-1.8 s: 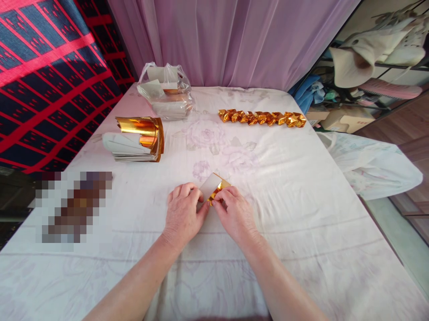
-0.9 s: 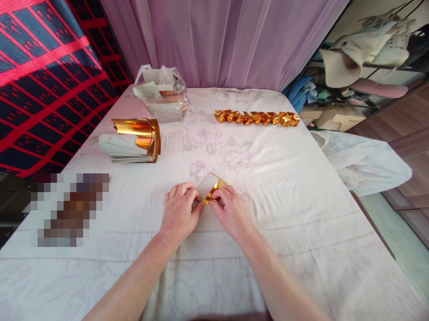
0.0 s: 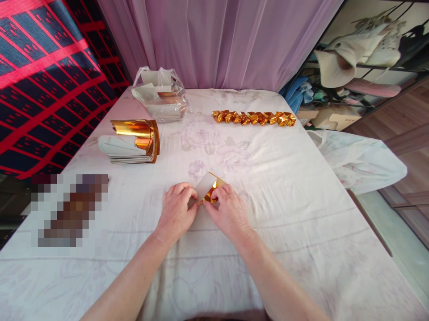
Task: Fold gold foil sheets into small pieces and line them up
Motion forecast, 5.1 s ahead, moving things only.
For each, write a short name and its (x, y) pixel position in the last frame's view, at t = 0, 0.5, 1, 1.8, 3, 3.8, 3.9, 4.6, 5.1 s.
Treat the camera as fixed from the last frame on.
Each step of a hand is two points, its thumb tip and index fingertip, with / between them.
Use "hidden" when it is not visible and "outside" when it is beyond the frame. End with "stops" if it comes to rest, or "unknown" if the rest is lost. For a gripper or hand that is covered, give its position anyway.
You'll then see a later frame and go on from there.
right hand: (207, 201)/(212, 201) (216, 201)/(214, 201) (217, 200)/(214, 202) (214, 202)/(209, 203) (217, 201)/(210, 202) (217, 201)/(210, 199) (218, 201)/(210, 199) (214, 200)/(210, 200) (233, 185)/(228, 184)

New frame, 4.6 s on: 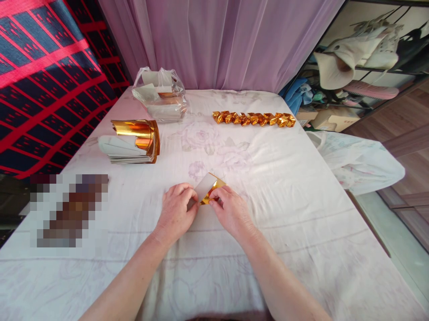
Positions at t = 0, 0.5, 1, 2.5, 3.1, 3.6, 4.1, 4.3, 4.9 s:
gold foil sheet with white backing: (208, 189) (212, 189) (212, 188) (200, 194) (198, 193) stops
left hand: (192, 203)/(196, 202) (196, 203)/(198, 202) (207, 209)/(211, 202) (193, 206)/(204, 198) (197, 208)/(203, 200) (197, 208)/(203, 197) (196, 209)/(207, 196) stops
right hand: (214, 200)/(210, 201) (233, 186)/(228, 184) (234, 191)/(226, 183) (209, 203)/(203, 202) (211, 199)/(209, 200) (210, 195)/(211, 199) stops

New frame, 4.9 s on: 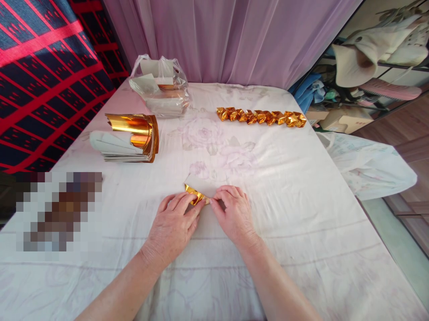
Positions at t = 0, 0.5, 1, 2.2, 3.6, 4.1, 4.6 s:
left hand: (196, 213)/(207, 201) (197, 212)/(207, 201) (197, 213)/(206, 201) (196, 212)/(206, 202) (190, 214)/(201, 209) stops

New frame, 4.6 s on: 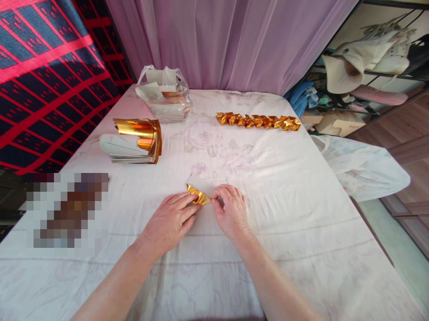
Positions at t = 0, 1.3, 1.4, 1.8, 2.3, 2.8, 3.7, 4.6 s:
left hand: (193, 214)/(201, 208) (182, 201)/(190, 187) (184, 203)/(191, 188) (184, 204)/(192, 192) (189, 209)/(196, 198) (186, 205)/(195, 199) (188, 203)/(192, 196) (192, 202)/(195, 200)
right hand: (218, 200)/(212, 198) (209, 206)/(202, 200) (208, 207)/(202, 199) (208, 208)/(202, 199) (208, 207)/(202, 199) (203, 211)/(197, 204) (217, 203)/(207, 194) (208, 205)/(205, 197)

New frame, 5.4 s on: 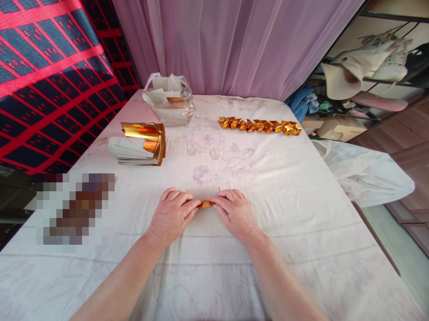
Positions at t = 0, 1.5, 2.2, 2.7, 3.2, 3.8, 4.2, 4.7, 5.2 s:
left hand: (196, 206)/(201, 204) (193, 200)/(193, 203) stops
right hand: (215, 203)/(209, 201) (217, 197)/(220, 204) (217, 198)/(221, 204) (217, 197)/(221, 204) (218, 198)/(212, 199) stops

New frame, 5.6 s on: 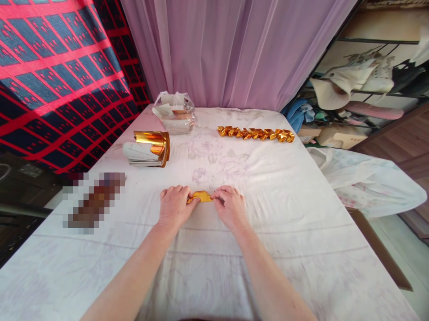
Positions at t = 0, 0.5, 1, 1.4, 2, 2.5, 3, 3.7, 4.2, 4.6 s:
left hand: (197, 198)/(190, 199) (185, 199)/(191, 198) (183, 198)/(190, 196) (181, 197)/(189, 196) (189, 200)/(191, 199) (186, 205)/(192, 200) (184, 208)/(190, 205) (185, 206)/(191, 203) stops
right hand: (218, 199)/(210, 199) (217, 198)/(210, 198) (217, 197)/(210, 198) (219, 198)/(210, 197) (220, 199)/(210, 194) (204, 192)/(202, 193) (200, 194)/(201, 194) (219, 195)/(212, 194) (216, 206)/(211, 201) (221, 210)/(217, 208)

